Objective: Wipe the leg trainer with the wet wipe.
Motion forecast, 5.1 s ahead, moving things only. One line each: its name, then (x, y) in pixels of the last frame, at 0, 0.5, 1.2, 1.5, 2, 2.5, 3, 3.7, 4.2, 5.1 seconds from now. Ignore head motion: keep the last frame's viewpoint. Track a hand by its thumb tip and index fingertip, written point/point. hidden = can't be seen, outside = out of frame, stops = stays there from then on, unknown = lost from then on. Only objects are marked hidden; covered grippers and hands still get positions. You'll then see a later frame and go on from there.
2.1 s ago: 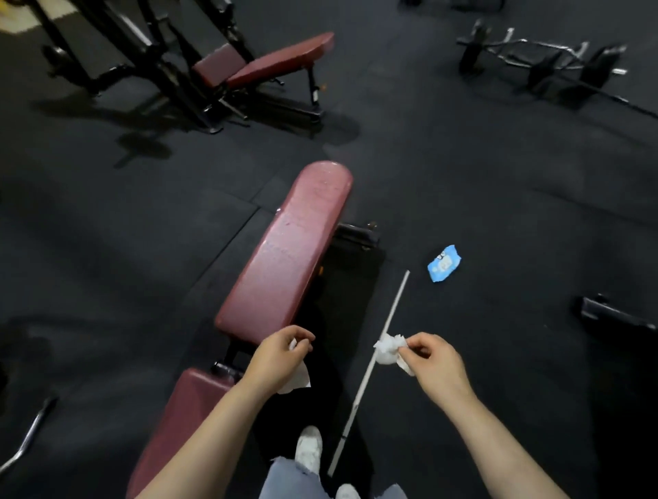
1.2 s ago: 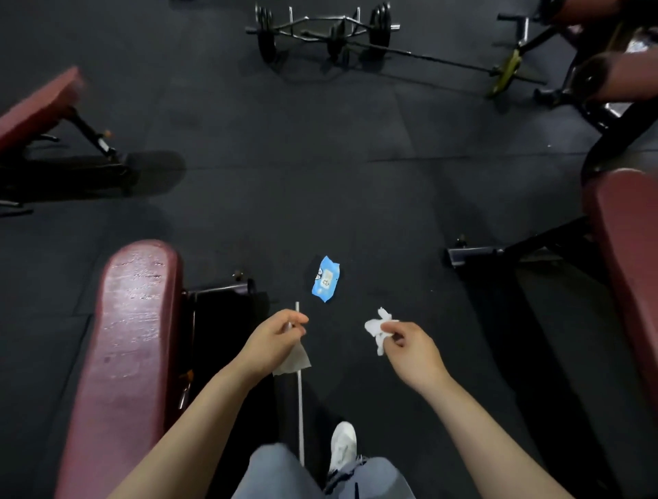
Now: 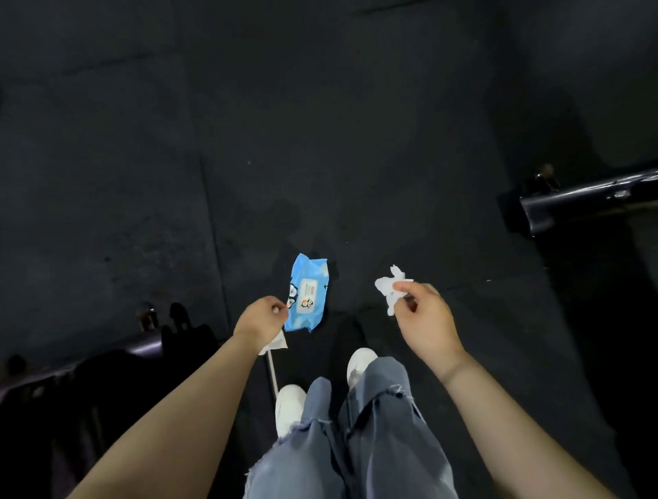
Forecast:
blue wet wipe pack: (307, 293) (307, 291) (354, 132) outside hidden outside outside outside outside outside
flat white wet wipe: (276, 343) (285, 304) (316, 169) hidden hidden hidden outside outside outside outside
crumpled white wipe: (391, 288) (393, 271) outside hidden hidden hidden outside outside outside outside
left hand: (284, 311)/(286, 314) (295, 287)/(292, 292) (341, 102)/(325, 116) unknown
right hand: (403, 299)/(393, 285) (400, 279)/(393, 270) outside unknown

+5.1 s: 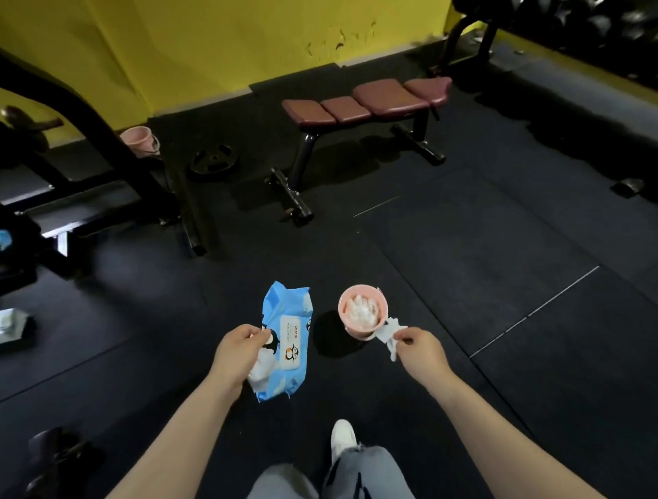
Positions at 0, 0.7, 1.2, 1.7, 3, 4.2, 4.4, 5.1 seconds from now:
blue wet wipe pack: (286, 341) (366, 222) (524, 240) (655, 271) outside hidden hidden hidden
flat white wet wipe: (262, 367) (342, 234) (487, 245) (593, 253) outside outside outside outside
left hand: (268, 328)/(269, 340) (357, 213)/(354, 220) (509, 234)/(506, 238) (618, 235)/(611, 237) outside outside outside outside
right hand: (402, 342)/(394, 335) (424, 267)/(423, 263) (550, 294)/(549, 290) outside outside outside outside outside

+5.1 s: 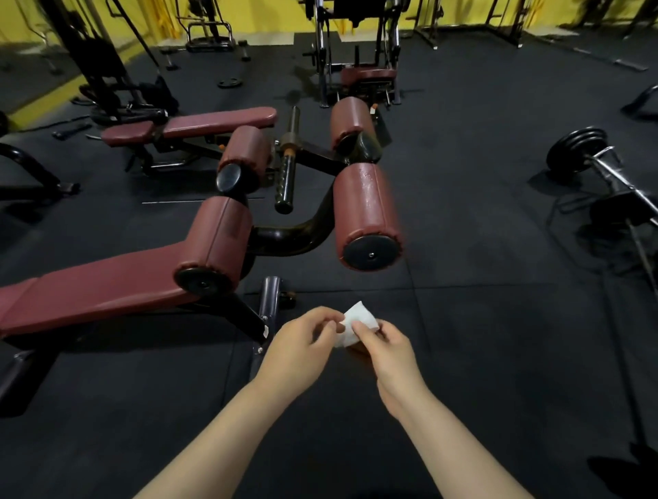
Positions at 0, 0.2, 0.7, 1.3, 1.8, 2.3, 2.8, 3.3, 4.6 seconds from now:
flat white wet wipe: (356, 323) (390, 314) (403, 189) (392, 215) (403, 230) (383, 239) (369, 210) (362, 204) (363, 217)
left hand: (330, 322)/(347, 319) (323, 295)/(338, 291) (347, 201)/(358, 189) (362, 176)/(378, 168) (372, 180)/(381, 174) (344, 190)/(350, 187) (339, 194)/(344, 185) (332, 207)/(346, 202) (329, 200)/(344, 191)
right hand: (355, 324)/(355, 321) (393, 315)/(390, 306) (412, 188)/(407, 195) (405, 225)/(392, 210) (414, 238)/(404, 223) (398, 223)/(379, 221) (392, 209)/(376, 209) (383, 202)/(371, 200) (387, 212)/(371, 215)

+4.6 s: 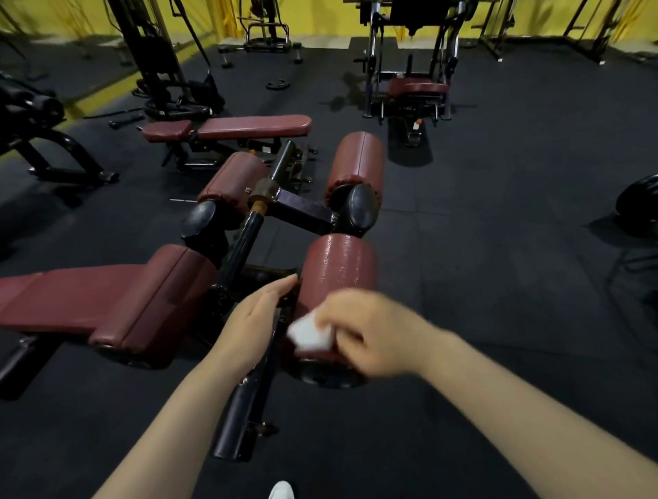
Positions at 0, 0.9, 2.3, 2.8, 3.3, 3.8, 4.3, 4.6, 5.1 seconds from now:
flat white wet wipe: (311, 331) (310, 350) (312, 266) (296, 396) (437, 394) (587, 313) (533, 223) (495, 186) (425, 150)
left hand: (278, 290)/(304, 277) (279, 297)/(307, 286) (281, 301)/(309, 296) (288, 318)/(309, 298) (372, 334)/(379, 287) (532, 276)/(527, 242) (507, 207)/(498, 187) (472, 171)/(463, 154) (393, 150)/(380, 137)
right hand: (346, 330)/(325, 327) (345, 346)/(323, 345) (334, 264)/(318, 258) (326, 393)/(305, 390) (455, 393)/(445, 388) (601, 306)/(595, 306) (541, 214)/(537, 215) (500, 178)/(499, 181) (426, 143)/(426, 146)

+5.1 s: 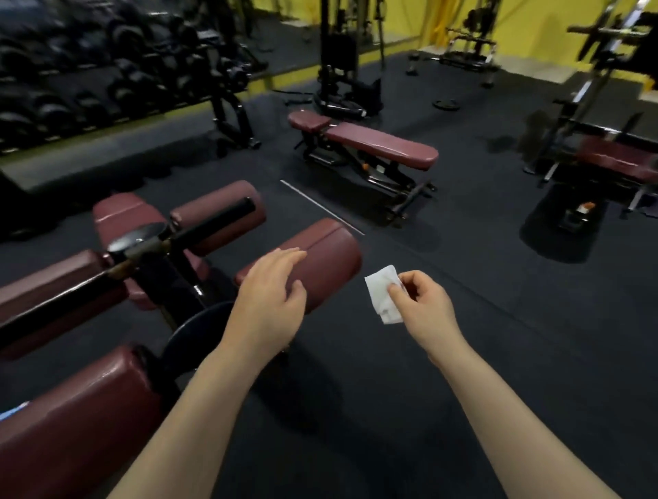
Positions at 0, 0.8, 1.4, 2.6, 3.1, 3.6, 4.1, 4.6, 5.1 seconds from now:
flat white wet wipe: (385, 293) (319, 233) (334, 216) (248, 278) (308, 225) (332, 222) (276, 276) (314, 239) (308, 239)
left hand: (296, 281)/(303, 253) (248, 279)/(274, 259) (236, 256)/(257, 250) (237, 252)/(251, 281) (235, 255)/(262, 272) (236, 251)/(261, 271) (238, 249)/(263, 267) (247, 250)/(266, 260) (253, 254)/(265, 267)
right hand: (393, 283)/(390, 289) (329, 249)/(318, 243) (343, 227)/(334, 223) (263, 282)/(252, 276) (318, 236)/(307, 239) (341, 234)/(332, 227) (290, 294)/(270, 291) (325, 255)/(310, 250) (320, 253)/(305, 247)

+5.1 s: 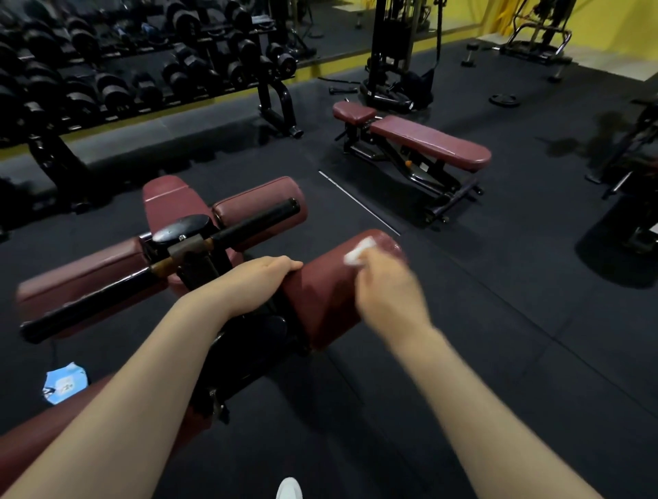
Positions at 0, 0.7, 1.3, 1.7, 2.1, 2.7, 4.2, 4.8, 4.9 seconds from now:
flat white wet wipe: (359, 252) (391, 239) (295, 318) (333, 363) outside outside outside (121, 267) (115, 260)
left hand: (298, 262)/(308, 277) (302, 257)/(310, 271) (296, 259)/(317, 266) (282, 320)/(293, 292) outside/(134, 468) outside outside (13, 265)/(13, 263) (25, 261)/(26, 259)
right hand: (370, 269)/(354, 260) (398, 253)/(388, 249) (314, 344)/(299, 336) (334, 358)/(334, 370) outside outside outside (125, 270)/(114, 276) (117, 261)/(108, 271)

